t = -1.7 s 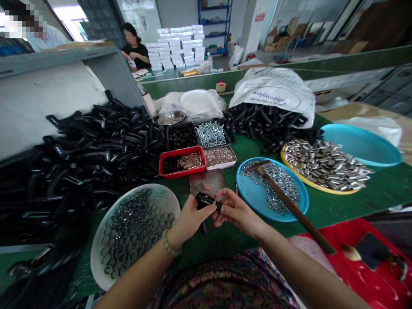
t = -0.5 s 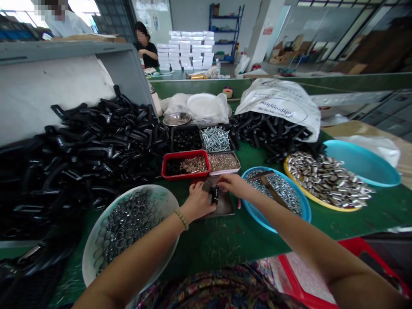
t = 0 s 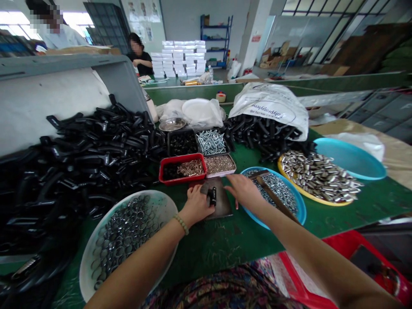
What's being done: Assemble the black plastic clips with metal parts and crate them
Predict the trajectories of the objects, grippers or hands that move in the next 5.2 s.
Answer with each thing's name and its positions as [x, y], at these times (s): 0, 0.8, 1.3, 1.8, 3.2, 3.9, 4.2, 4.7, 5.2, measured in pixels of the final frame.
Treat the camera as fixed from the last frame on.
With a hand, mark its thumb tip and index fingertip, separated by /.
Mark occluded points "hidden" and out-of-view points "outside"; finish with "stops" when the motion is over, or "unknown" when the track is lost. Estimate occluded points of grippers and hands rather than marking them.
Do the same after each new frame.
wooden-handled hammer: [278, 202] [242, 187] [242, 189] [311, 211] [300, 209] stops
black plastic clip handle with slot: [212, 197] [212, 196] [212, 198] [207, 192] [205, 202] [204, 204] [205, 204] [210, 207] [212, 207]
left hand: [211, 204]/[210, 187] [210, 204]/[212, 190] [210, 203]/[210, 189] [205, 184]/[211, 183] [210, 190]/[203, 185] [211, 194]/[201, 186] [212, 192]/[202, 185] [223, 207]/[205, 186] [227, 211]/[211, 187]
right hand: [231, 186]/[231, 179] [240, 191]/[237, 184] [236, 193]/[229, 185] [275, 185]/[274, 179] [306, 169]/[310, 167] [298, 171]/[300, 171] [298, 173]/[300, 171] [302, 165]/[306, 166] [304, 162]/[309, 169]

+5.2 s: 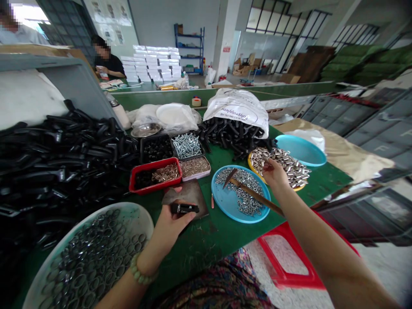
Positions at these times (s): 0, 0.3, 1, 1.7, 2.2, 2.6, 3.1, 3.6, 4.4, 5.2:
black plastic clip handle with slot: [183, 209] [184, 204] [182, 198] [182, 216] [174, 233] [171, 229] [176, 211] [176, 211] [180, 210] [183, 207]
curved black plastic clip handle: hidden hidden hidden [215, 189] [210, 229] [191, 223] [181, 203] [181, 203] [181, 203] [184, 207]
shiny metal sleeve insert: [267, 163] [190, 201] [177, 189] [182, 194] [182, 203] [176, 201] [191, 198] stops
left hand: [195, 211]/[181, 189] [193, 207]/[181, 185] [185, 193]/[186, 190] [183, 197]/[181, 202] [182, 208]/[179, 212] [176, 206]/[175, 202] [170, 189]/[173, 189] [164, 169]/[166, 170] [176, 199]/[178, 185] [181, 201]/[185, 202]
right hand: [263, 156]/[268, 162] [194, 200]/[193, 195] [221, 148]/[220, 146] [217, 168]/[211, 173] [181, 195]/[189, 207] [182, 185]/[178, 199] [171, 171]/[170, 171] [170, 169]/[168, 170] [196, 191]/[195, 193] [235, 185]/[237, 181]

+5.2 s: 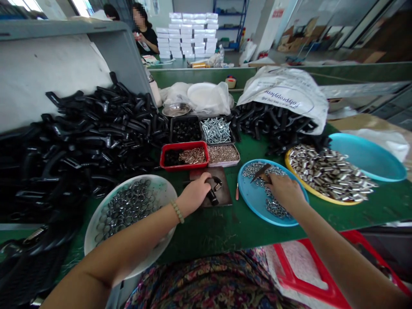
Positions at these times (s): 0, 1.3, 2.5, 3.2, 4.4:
wooden-handled hammer: [293, 202] [270, 184] [295, 205] [295, 205] [224, 179]
shiny metal sleeve insert: [217, 185] [218, 177] [211, 179] stops
left hand: [208, 186]/[211, 188] [206, 187]/[205, 192] [213, 149]/[214, 149] [207, 183]/[206, 184] [206, 193]/[207, 191]
right hand: [268, 183]/[270, 178] [241, 163]/[240, 159] [217, 173]/[214, 172] [214, 175]/[213, 177] [229, 183]/[225, 172]

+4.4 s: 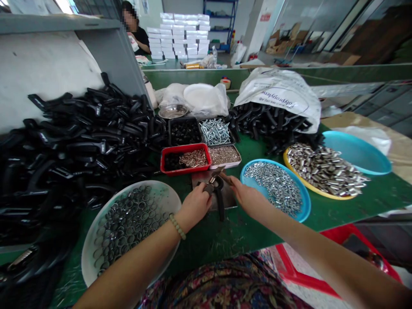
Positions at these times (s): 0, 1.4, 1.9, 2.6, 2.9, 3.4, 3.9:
wooden-handled hammer: [233, 185] [271, 206] [266, 210] [266, 213] [260, 211] [245, 203] [292, 193]
left hand: [211, 198]/[212, 196] [225, 150]/[223, 153] [215, 175]/[217, 174] [218, 189]/[215, 189] [215, 197]/[215, 194] [203, 215]/[206, 208] [185, 163]/[186, 163]
right hand: [236, 187]/[230, 175] [260, 194]/[253, 187] [254, 196]/[247, 193] [253, 198]/[246, 190] [248, 201]/[241, 192] [237, 201]/[228, 187] [273, 185]/[273, 176]

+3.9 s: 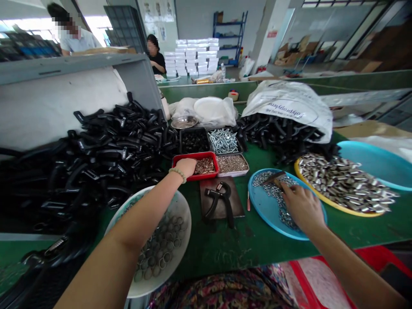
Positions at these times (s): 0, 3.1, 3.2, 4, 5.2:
black plastic clip handle with slot: [213, 203] hidden hidden outside hidden
curved black plastic clip handle: [228, 206] outside outside outside hidden
shiny metal sleeve insert: [221, 188] outside outside hidden hidden
right hand: [281, 193]/[280, 184] outside outside outside outside

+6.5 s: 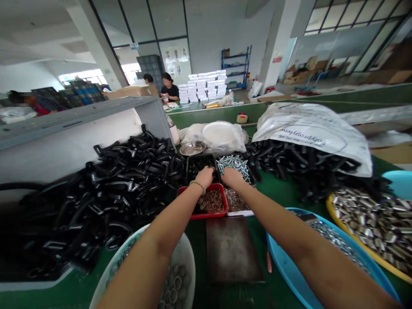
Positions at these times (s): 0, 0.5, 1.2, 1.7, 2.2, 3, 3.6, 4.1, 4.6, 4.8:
small black plastic knob: hidden [199, 177] [202, 242] [217, 287] [224, 290] [291, 308] [316, 297] [316, 290] [333, 304] [374, 308]
silver screw: hidden hidden [208, 239] [225, 275] [219, 276] [281, 285] [308, 279] [307, 270] [325, 285] [361, 284]
left hand: [213, 176]/[215, 175] [205, 179]/[206, 175] [214, 253]/[210, 230] [219, 293]/[220, 281] [148, 259]/[150, 259] [281, 276]/[273, 263] [310, 278]/[297, 265] [309, 264]/[300, 254] [324, 280]/[313, 255] [316, 255]/[314, 254]
right hand: [224, 175]/[225, 175] [223, 174]/[225, 170] [213, 253]/[205, 240] [228, 271]/[230, 278] [225, 291]/[223, 282] outside/[286, 305] [322, 305]/[306, 272] [321, 295]/[310, 271] outside/[330, 287] outside/[368, 298]

